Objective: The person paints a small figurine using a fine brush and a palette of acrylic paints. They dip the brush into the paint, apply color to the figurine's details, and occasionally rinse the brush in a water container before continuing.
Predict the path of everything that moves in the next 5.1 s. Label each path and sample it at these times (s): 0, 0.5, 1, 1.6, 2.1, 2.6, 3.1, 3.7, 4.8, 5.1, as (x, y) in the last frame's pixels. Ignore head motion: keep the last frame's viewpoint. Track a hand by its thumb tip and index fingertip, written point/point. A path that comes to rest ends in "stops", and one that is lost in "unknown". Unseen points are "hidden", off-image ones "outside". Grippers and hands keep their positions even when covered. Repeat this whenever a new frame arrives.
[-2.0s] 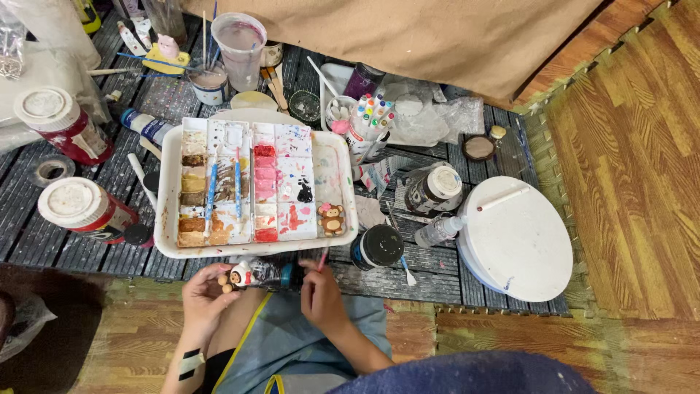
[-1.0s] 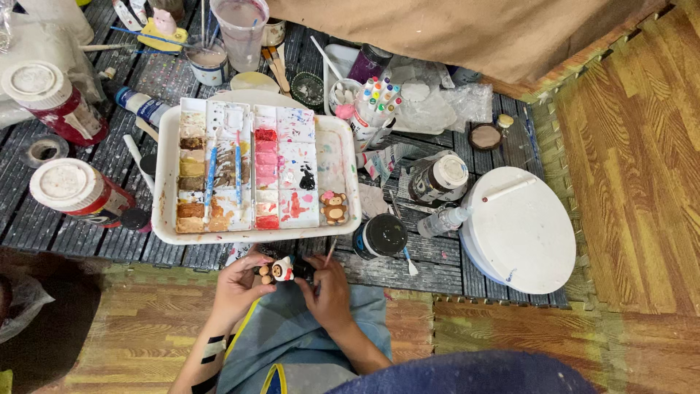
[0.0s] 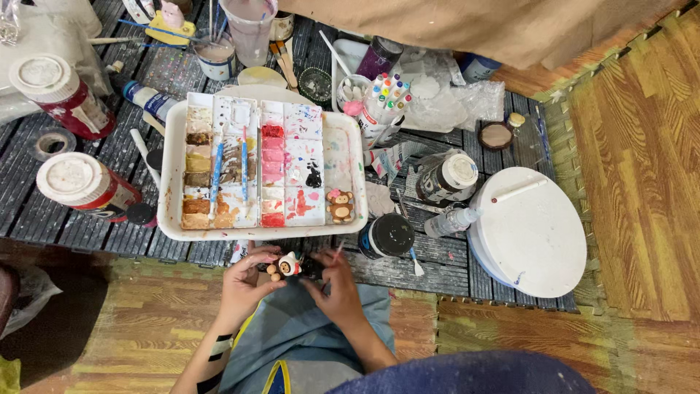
small figurine with white cat hood: (284, 267) (279, 263) (276, 260) (274, 260) (274, 260) (274, 261) (281, 264) (258, 272) (269, 270) (297, 276)
fine red paintbrush: (337, 254) (355, 261) (361, 268) (352, 317) (351, 299) (353, 300) (390, 299) (367, 243) (355, 237) (401, 278)
small black tube cap: (312, 267) (325, 270) (338, 272) stops
left hand: (283, 284)/(275, 260) (279, 281)/(270, 256) (275, 277)/(264, 252) (273, 277)/(263, 253) (274, 276)/(264, 252) (274, 278)/(264, 253) (286, 282)/(267, 259) (267, 289)/(244, 267) (273, 290)/(251, 267) (306, 295)/(280, 272)
right hand: (306, 276)/(325, 276) (318, 277)/(335, 279) (330, 281)/(349, 279) (350, 319)/(341, 307) (343, 288)/(340, 285) (346, 291)/(342, 288) (400, 298)/(392, 295) (351, 235)/(350, 232) (338, 227)/(337, 220) (386, 264)/(378, 268)

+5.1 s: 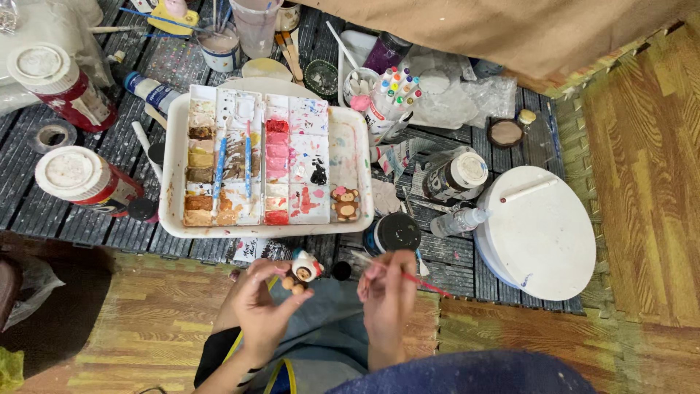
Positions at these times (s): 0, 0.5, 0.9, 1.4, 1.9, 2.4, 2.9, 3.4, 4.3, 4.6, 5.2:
small figurine with white cat hood: (302, 273) (315, 287) (314, 292) stops
fine red paintbrush: (407, 277) (402, 303) (400, 312) (400, 305) (401, 305) (401, 304) (400, 305) (400, 304) (401, 307) (401, 306) (407, 302)
left hand: (311, 292)/(285, 269) (324, 301)/(297, 289) (323, 303)/(295, 299) (324, 306)/(296, 305) (325, 308)/(296, 307) (323, 307)/(297, 305) (323, 309)/(296, 307) (324, 307)/(295, 307) (322, 310)/(298, 308) (323, 309)/(296, 308) (323, 304)/(294, 304)
right hand: (392, 263)/(384, 267) (373, 293)/(370, 289) (362, 299)/(362, 298) (364, 297)/(363, 297) (365, 297)/(363, 297) (363, 297)/(363, 298) (363, 297)/(361, 298) (364, 297)/(363, 298) (364, 299)/(362, 298) (364, 298)/(363, 298) (382, 294)/(375, 294)

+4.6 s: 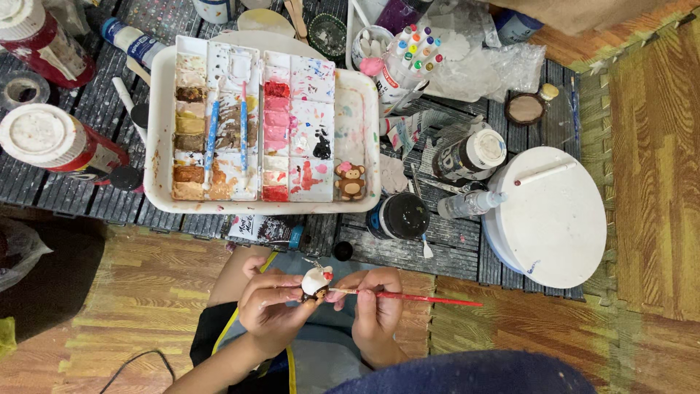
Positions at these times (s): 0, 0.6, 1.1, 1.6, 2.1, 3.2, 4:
small figurine with white cat hood: (316, 285) (314, 281) (313, 273) (320, 272) (325, 266) (329, 273) (330, 277)
fine red paintbrush: (405, 297) (412, 293) (418, 294) (420, 297) (429, 294) (425, 272) (422, 283)
left hand: (322, 295)/(293, 295) (322, 291)/(291, 291) (326, 295)/(294, 273) (329, 296)/(300, 269) (326, 291)/(307, 263) (322, 287)/(315, 263) (321, 287)/(319, 263)
right hand: (366, 287)/(364, 286) (386, 283)/(378, 283) (386, 285)/(382, 283) (377, 289)/(375, 283) (386, 284)/(384, 281) (401, 267)/(392, 272) (389, 277)/(378, 276)

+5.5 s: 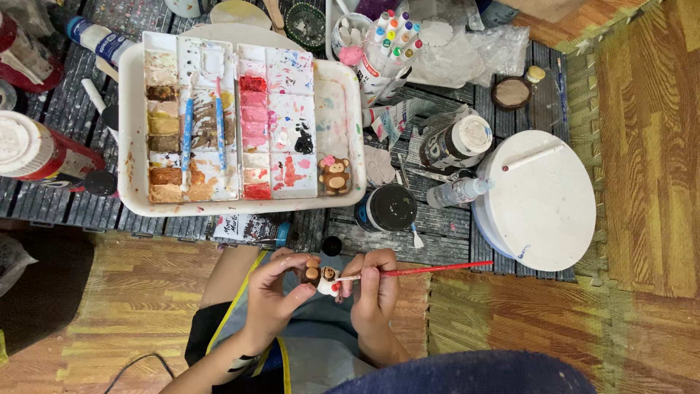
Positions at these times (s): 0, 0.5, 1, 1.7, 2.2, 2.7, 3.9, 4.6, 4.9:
small figurine with white cat hood: (322, 277) (322, 278) (321, 278) (322, 277) (322, 277) (321, 278) (324, 278) (325, 264) (314, 260)
fine red paintbrush: (413, 270) (413, 269) (414, 268) (413, 269) (415, 272) (422, 268) (412, 261) (443, 260) (426, 265)
right hand: (372, 268)/(363, 268) (374, 266)/(364, 268) (379, 265)/(369, 266) (371, 267)/(363, 269) (370, 267)/(362, 269) (381, 262)/(373, 266) (372, 260)/(363, 264) (427, 255)/(412, 258) (403, 261)/(389, 261)

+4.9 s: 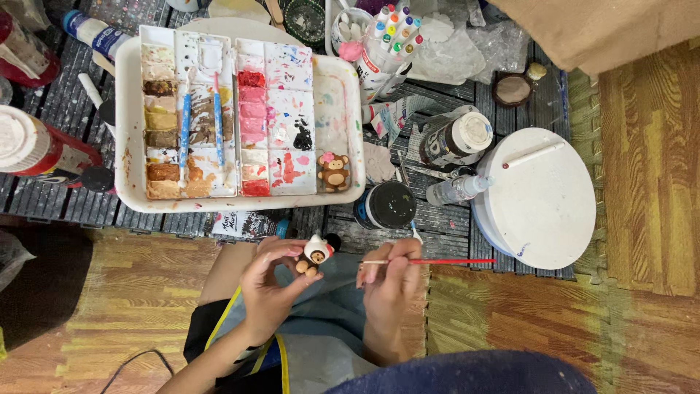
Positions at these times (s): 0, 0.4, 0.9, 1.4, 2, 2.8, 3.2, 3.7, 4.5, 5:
small figurine with white cat hood: (314, 256) (310, 259) (298, 251) (295, 251) (292, 260) (292, 264) (292, 266) (291, 268) (262, 256) (180, 227)
fine red paintbrush: (425, 262) (404, 264) (395, 268) (390, 263) (381, 267) (382, 270) (382, 273) (381, 274) (405, 273) (358, 53)
left hand: (320, 276)/(300, 251) (322, 277)/(294, 260) (311, 268)/(283, 252) (309, 266)/(279, 254) (309, 269)/(276, 265) (309, 273)/(276, 267) (311, 274)/(275, 274) (310, 276)/(274, 274) (281, 266)/(244, 260) (200, 240)/(159, 234)
right hand: (403, 258)/(389, 257) (370, 258)/(365, 258) (353, 260)/(358, 259) (351, 259)/(353, 260) (345, 260)/(342, 262) (349, 260)/(344, 263) (340, 262)/(341, 265) (341, 264)/(341, 265) (366, 245)/(370, 244) (303, 55)/(307, 50)

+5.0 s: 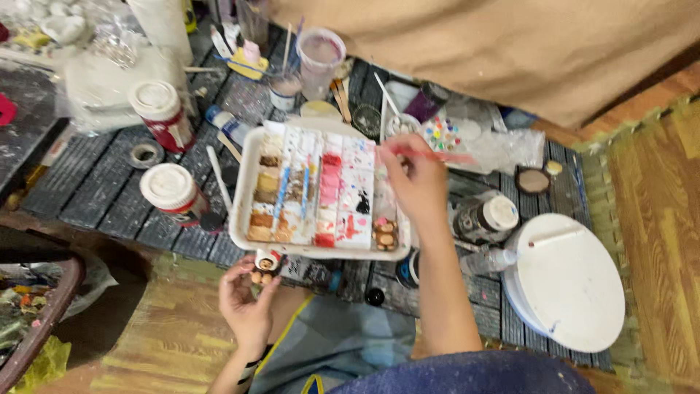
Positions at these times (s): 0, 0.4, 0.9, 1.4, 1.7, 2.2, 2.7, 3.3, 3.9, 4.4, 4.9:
small figurine with white cat hood: (266, 266) (245, 257) (217, 264) (218, 263) (222, 263) (223, 263) (227, 263) (228, 264) (228, 265) (230, 283) (226, 285)
fine red paintbrush: (427, 155) (323, 80) (321, 87) (336, 70) (348, 66) (351, 79) (342, 81) (343, 73) (355, 74) (377, 96) (377, 245)
left hand: (277, 279)/(250, 269) (256, 269)/(228, 260) (233, 273)/(199, 270) (234, 272)/(200, 269) (236, 272)/(203, 268) (239, 272)/(205, 268) (242, 274)/(209, 270) (244, 272)/(212, 266) (243, 274)/(213, 268) (244, 290)/(209, 286) (242, 296)/(209, 288)
right hand: (387, 152)/(389, 149) (312, 85)/(320, 82) (311, 90)/(318, 93) (324, 73)/(331, 75) (335, 72)/(342, 75) (343, 80)/(346, 83) (336, 84)/(337, 80) (334, 74)/(339, 81) (347, 73)/(352, 78) (377, 89)/(375, 95) (360, 243)/(355, 241)

